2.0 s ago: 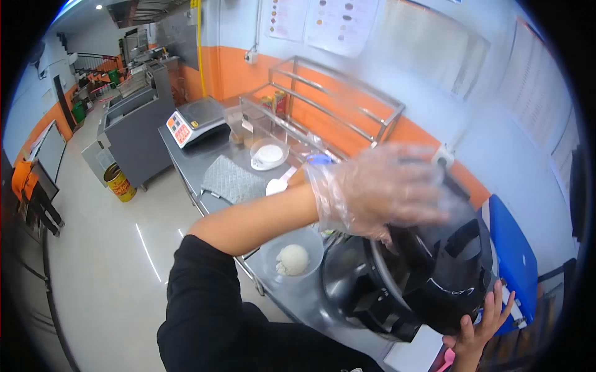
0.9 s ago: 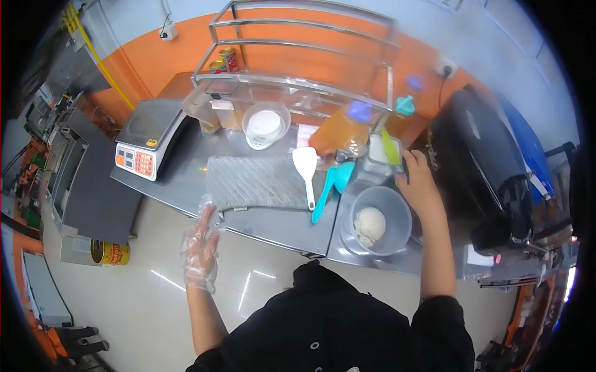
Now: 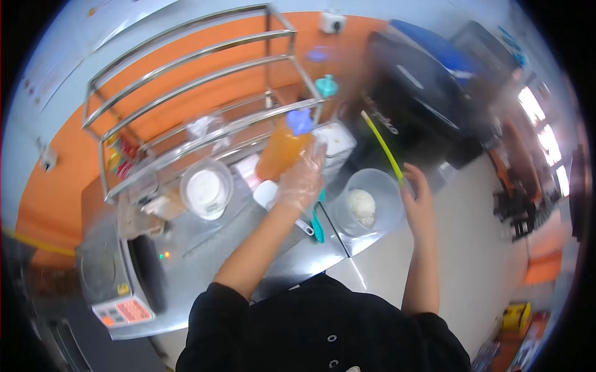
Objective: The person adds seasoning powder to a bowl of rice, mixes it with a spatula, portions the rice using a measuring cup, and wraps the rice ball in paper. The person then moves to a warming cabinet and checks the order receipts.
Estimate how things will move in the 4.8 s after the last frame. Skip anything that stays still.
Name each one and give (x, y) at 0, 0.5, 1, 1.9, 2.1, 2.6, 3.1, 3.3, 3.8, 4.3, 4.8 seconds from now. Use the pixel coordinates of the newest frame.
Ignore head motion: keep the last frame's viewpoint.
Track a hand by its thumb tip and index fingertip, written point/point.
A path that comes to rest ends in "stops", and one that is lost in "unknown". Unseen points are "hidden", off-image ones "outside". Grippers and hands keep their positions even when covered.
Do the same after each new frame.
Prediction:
lime green measuring spoon: (386, 151) (457, 222) (470, 211) (392, 243) (362, 264) (346, 289) (350, 295) (359, 281) (358, 293) (340, 284) (349, 255)
silver foil seasoning pouch: (309, 157) (317, 156) (327, 155) (287, 259) (282, 267) (288, 268) (291, 266) (291, 265) (295, 262) (301, 259) (305, 251)
left hand: (317, 167)/(319, 148) (317, 149)/(314, 146) (334, 144)/(335, 140) (276, 290)/(288, 285) (277, 297)/(286, 290) (290, 305)/(296, 297) (295, 296)/(305, 292) (292, 292)/(302, 291) (297, 297)/(307, 294) (310, 296)/(312, 287) (282, 258)/(303, 250)
right hand: (403, 191)/(408, 166) (453, 252)/(455, 240) (474, 240)/(469, 230) (420, 243)/(415, 222) (395, 260)/(388, 232) (400, 294)/(388, 257) (339, 310)/(336, 285) (356, 294)/(362, 264) (357, 302)/(354, 290) (340, 290)/(331, 278) (344, 263)/(343, 249)

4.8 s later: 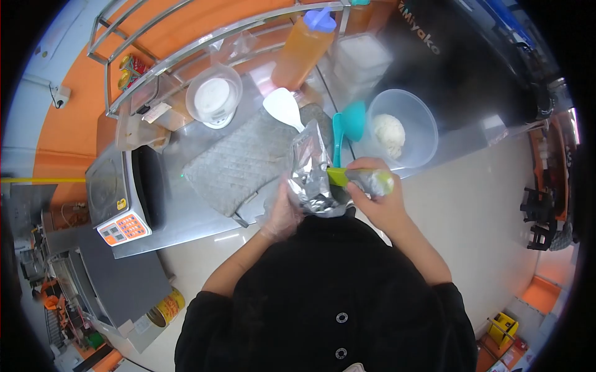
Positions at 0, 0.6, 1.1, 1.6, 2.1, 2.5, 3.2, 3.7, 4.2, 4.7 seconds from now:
lime green measuring spoon: (354, 179) (394, 171) (394, 170) (400, 158) (399, 163) (400, 163) (454, 155) (424, 152) (420, 166) (409, 153)
silver foil seasoning pouch: (312, 172) (319, 157) (325, 160) (301, 140) (288, 146) (292, 146) (283, 140) (271, 135) (228, 138) (185, 167)
left hand: (279, 174)/(309, 170) (282, 150)/(309, 144) (292, 144)/(316, 142) (289, 175)/(279, 149) (266, 171)/(251, 156) (306, 178)/(260, 165) (250, 151)/(272, 133) (244, 148)/(265, 135) (233, 147)/(257, 137) (181, 177)/(199, 162)
right hand: (348, 190)/(349, 171) (398, 182)/(408, 158) (407, 168)/(411, 147) (436, 154)/(440, 143) (440, 163)/(442, 151) (443, 163)/(443, 151) (476, 169)/(480, 164) (428, 168)/(437, 154) (420, 194)/(423, 181) (403, 184)/(405, 178)

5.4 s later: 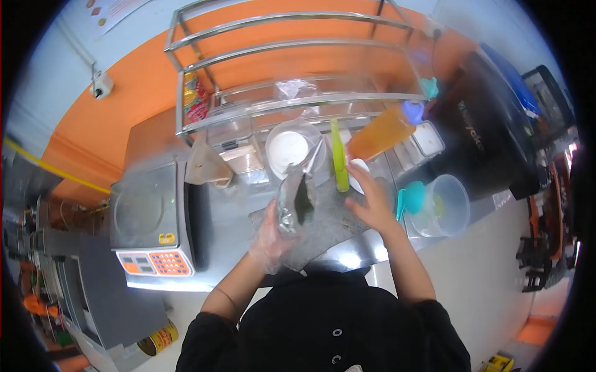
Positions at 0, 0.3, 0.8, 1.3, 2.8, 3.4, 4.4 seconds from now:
silver foil seasoning pouch: (298, 197) (362, 158) (334, 135) (346, 130) stops
white rice paddle: (359, 173) (359, 173) (359, 173) (362, 181) (438, 211) (443, 212) hidden
left hand: (273, 195)/(294, 193) (333, 168)/(347, 167) (323, 161)/(329, 160) (326, 224)/(334, 215) (440, 232)/(438, 221) (440, 231)/(440, 218) (447, 234)/(448, 221)
right hand: (351, 202)/(349, 167) (354, 184)/(374, 164) (333, 145)/(348, 131) (374, 201)/(379, 185) (458, 221)/(454, 220) (466, 224)/(462, 222) (466, 228)/(463, 225)

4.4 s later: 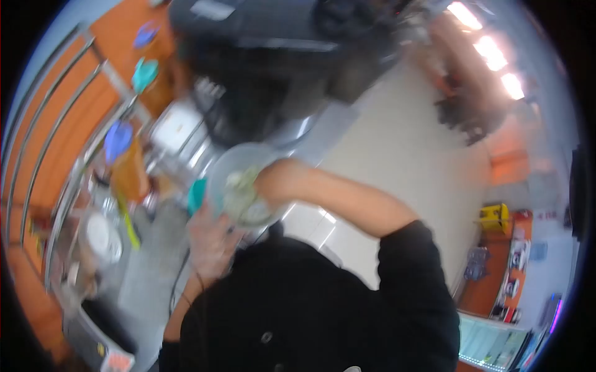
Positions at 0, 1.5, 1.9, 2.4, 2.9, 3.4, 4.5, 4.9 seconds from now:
white rice paddle: hidden (259, 218) (264, 210) (269, 201) (265, 191) (261, 181) (258, 177) (264, 190)
clear plastic bowl of rice: (247, 184) (258, 190) (253, 186) (259, 191) (258, 185) (261, 189) (264, 185) (267, 189)
left hand: (243, 233)/(234, 217) (251, 234)/(242, 222) (247, 232)/(235, 221) (253, 232)/(239, 219) (250, 230)/(240, 219) (254, 232)/(242, 220) (256, 229)/(244, 219) (258, 234)/(250, 220)
right hand: (276, 200)/(275, 196) (291, 212)/(284, 214) (268, 208)/(264, 207) (286, 192)/(289, 193) (280, 207)/(276, 206) (283, 182)/(281, 179) (283, 181)/(282, 182) (286, 181)/(287, 179)

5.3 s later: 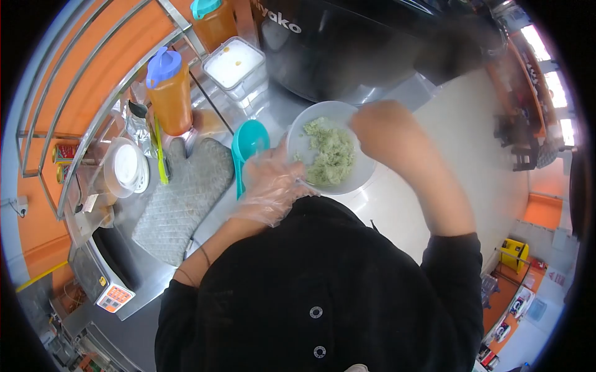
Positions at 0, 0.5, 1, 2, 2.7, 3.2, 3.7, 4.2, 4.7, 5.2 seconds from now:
white rice paddle: (343, 123) (336, 149) (346, 144) (366, 135) (489, 175) (481, 70) (471, 43) (465, 33) (471, 44) (471, 41)
clear plastic bowl of rice: (331, 147) (334, 149) (334, 139) (345, 140) (478, 172) (476, 61) (470, 40) stops
teal measuring cup with handle: (250, 142) (250, 142) (250, 142) (251, 145) (382, 182) (416, 124) (423, 61) (464, 44) (473, 62) (472, 59)
left hand: (307, 194)/(301, 177) (313, 192)/(307, 175) (314, 187)/(307, 175) (252, 180)/(233, 162) (385, 172)/(374, 160) (425, 111)/(409, 97) (430, 54)/(422, 45) (466, 38)/(462, 33) (466, 51)/(467, 47) (468, 50)/(468, 46)
right hand: (367, 143)/(366, 143) (357, 145)/(360, 144) (348, 162)/(348, 156) (379, 130)/(378, 104) (495, 179)/(490, 160) (490, 75)/(485, 63) (482, 43)/(481, 34) (473, 40)/(471, 43) (482, 45)/(479, 44) (478, 41)/(475, 40)

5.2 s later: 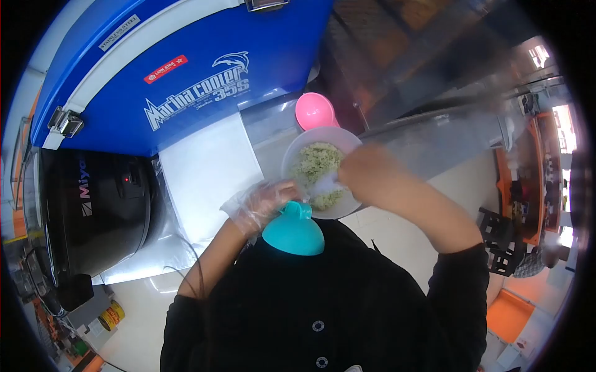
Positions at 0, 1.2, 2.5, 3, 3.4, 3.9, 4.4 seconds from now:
white rice paddle: (328, 183) (320, 187) (362, 169) (364, 158) (371, 157) (392, 140) (335, 167)
clear plastic bowl of rice: (323, 172) (331, 179) (341, 207) stops
teal measuring cup with handle: (293, 232) (304, 242) (281, 169) (310, 177) (319, 172) (324, 174) (308, 174)
left hand: (295, 211)/(297, 202) (303, 213)/(308, 198) (267, 199)/(270, 181) (294, 203)/(304, 206) (305, 199)/(313, 202) (310, 198)/(318, 196) (297, 198)/(303, 204)
right hand: (354, 183)/(352, 179) (325, 192)/(324, 188) (387, 175)/(378, 163) (391, 152)/(397, 147) (399, 144)/(412, 131) (445, 155)/(436, 131) (372, 191)/(361, 167)

